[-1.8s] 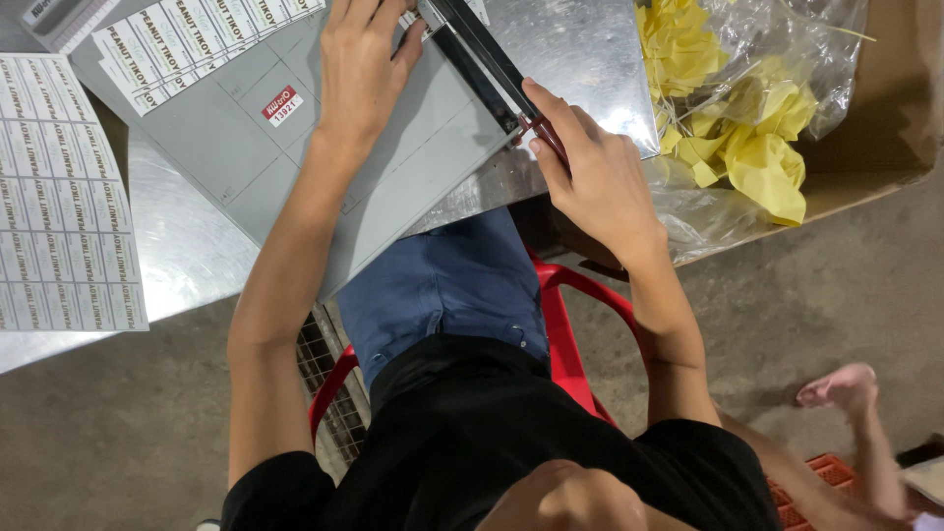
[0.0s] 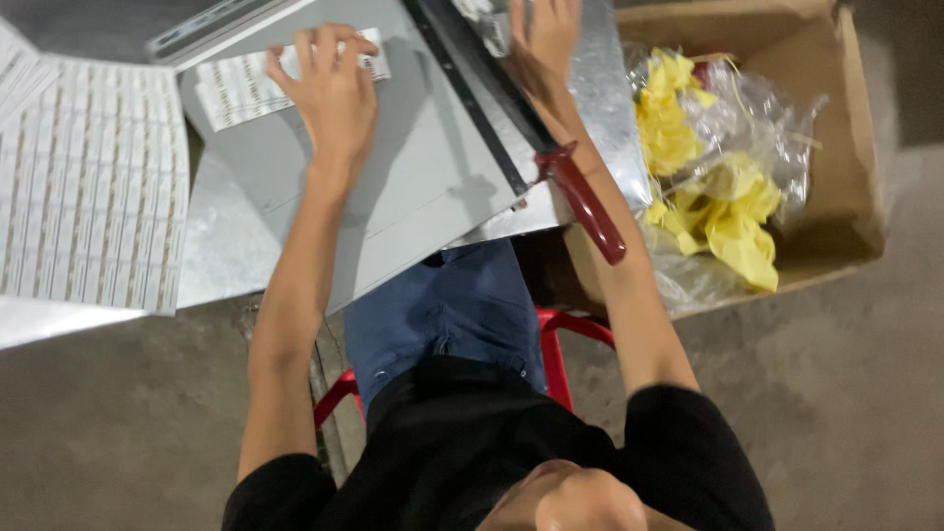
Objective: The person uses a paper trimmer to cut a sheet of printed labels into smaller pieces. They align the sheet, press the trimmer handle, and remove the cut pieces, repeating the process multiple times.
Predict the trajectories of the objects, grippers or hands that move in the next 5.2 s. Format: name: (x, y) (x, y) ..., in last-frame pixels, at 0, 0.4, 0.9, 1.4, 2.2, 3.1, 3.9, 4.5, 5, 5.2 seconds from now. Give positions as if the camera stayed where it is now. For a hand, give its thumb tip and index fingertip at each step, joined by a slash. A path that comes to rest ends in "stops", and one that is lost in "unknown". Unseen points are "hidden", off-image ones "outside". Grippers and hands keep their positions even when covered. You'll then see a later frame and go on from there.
trimmer blade arm with red handle: (524, 118) (524, 118) (524, 118) (540, 129) (520, 139) (512, 132) (500, 124) stops
strip of printed labels: (291, 77) (330, 90) (319, 85) (418, 130) (411, 130) (411, 131) (408, 128) (409, 128) (401, 124) (393, 128)
left hand: (362, 76)/(375, 53) (380, 87)/(357, 40) (376, 69)/(356, 55) (449, 114)/(442, 94) (449, 113)/(439, 88) (451, 112)/(440, 80) (443, 109)/(433, 78) stops

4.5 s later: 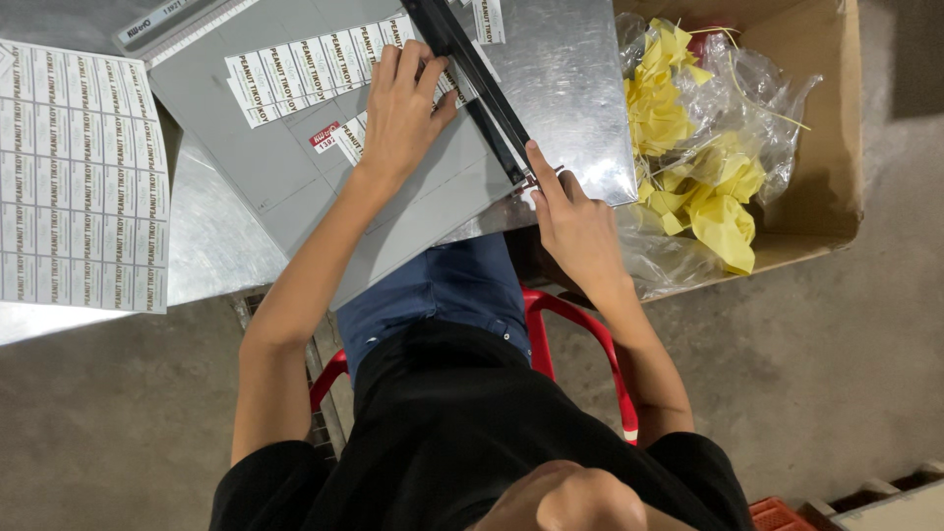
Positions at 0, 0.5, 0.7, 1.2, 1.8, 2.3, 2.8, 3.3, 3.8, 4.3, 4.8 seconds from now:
left hand: (448, 98)/(441, 62) (451, 93)/(442, 58) (445, 97)/(439, 61) (436, 110)/(433, 81) (443, 103)/(440, 71) (444, 102)/(441, 70) (445, 103)/(442, 71) (446, 102)/(442, 71) (430, 113)/(429, 89) (444, 102)/(438, 84) (446, 103)/(438, 83)

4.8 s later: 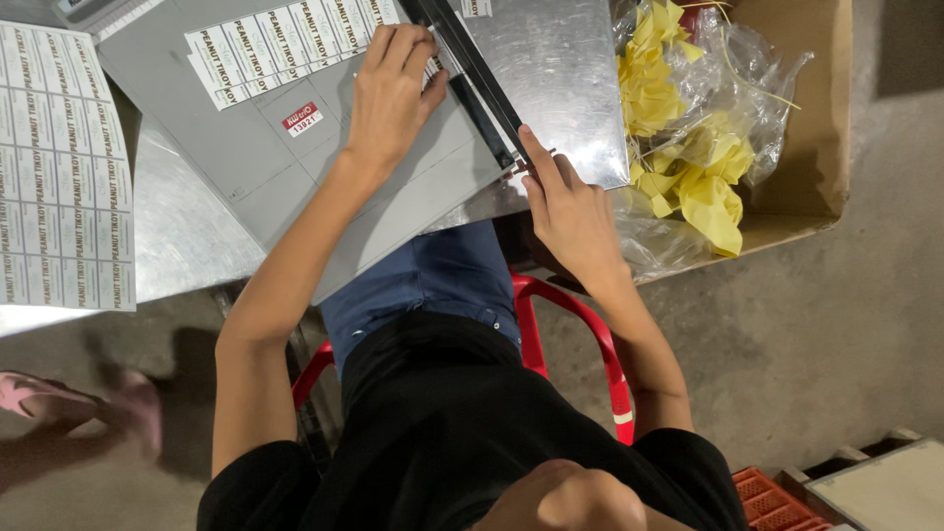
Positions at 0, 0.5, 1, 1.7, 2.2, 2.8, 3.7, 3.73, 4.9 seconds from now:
trimmer blade arm with red handle: (497, 100) (496, 102) (494, 104) (518, 104) (510, 105) (505, 109) (507, 111) (508, 111) (517, 105)
strip of printed labels: (409, 68) (409, 68) (409, 71) (433, 67) (432, 63) (433, 66) (438, 66) (438, 65) (445, 60)

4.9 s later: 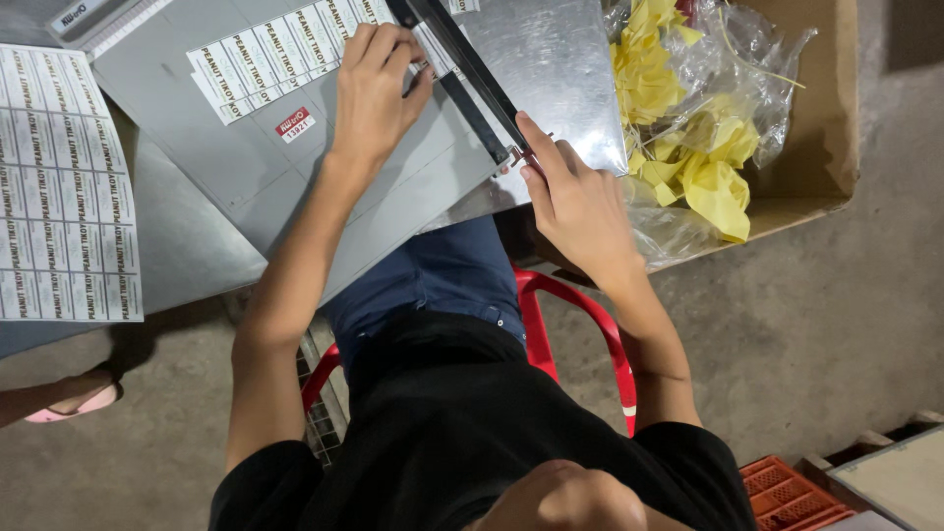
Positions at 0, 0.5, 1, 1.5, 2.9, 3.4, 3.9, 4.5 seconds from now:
trimmer blade arm with red handle: (497, 94) (493, 102) (494, 104) (491, 105) (516, 96) (506, 68) stops
strip of printed labels: (428, 53) (426, 53) (427, 53) (425, 54) (448, 53) hidden hidden hidden
strip of printed labels: (291, 47) (291, 47) (291, 47) (291, 47) (291, 47) (291, 47) (301, 23) (296, 30)
strip of printed labels: (295, 66) (295, 66) (295, 66) (295, 66) (295, 66) (295, 66) (297, 37) (286, 51)
bunch of cut label pieces: (463, 6) (463, 6) (463, 6) (463, 6) (463, 6) outside outside outside
left hand: (424, 74)/(417, 60) (423, 74)/(419, 56) (422, 75)/(420, 57) (421, 76)/(418, 58) (432, 75)/(437, 56) (379, 51)/(406, 26) (350, 45)/outside (355, 42)/outside
right hand: (526, 169)/(521, 112) (522, 175)/(519, 122) (521, 176)/(519, 123) (520, 178)/(519, 126) (576, 152)/(565, 86) (443, 36)/outside outside outside

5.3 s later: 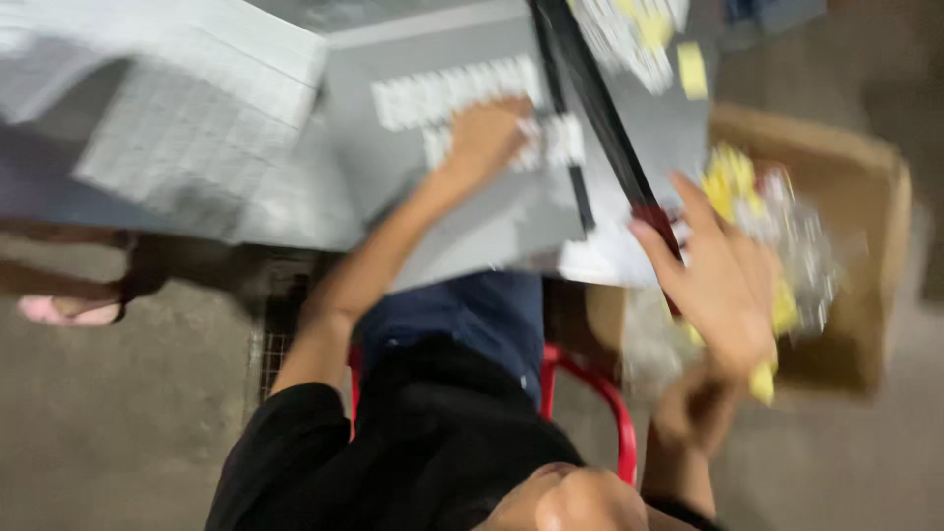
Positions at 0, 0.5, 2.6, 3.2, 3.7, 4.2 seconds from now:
trimmer blade arm with red handle: (625, 165) (608, 173) (593, 187) stops
left hand: (527, 142)/(523, 120) (533, 137)/(543, 118) unknown
right hand: (635, 229)/(672, 177) (608, 226)/(620, 167) (590, 247)/(605, 193) (591, 247)/(606, 194) (587, 249)/(604, 199) (598, 248)/(612, 196)

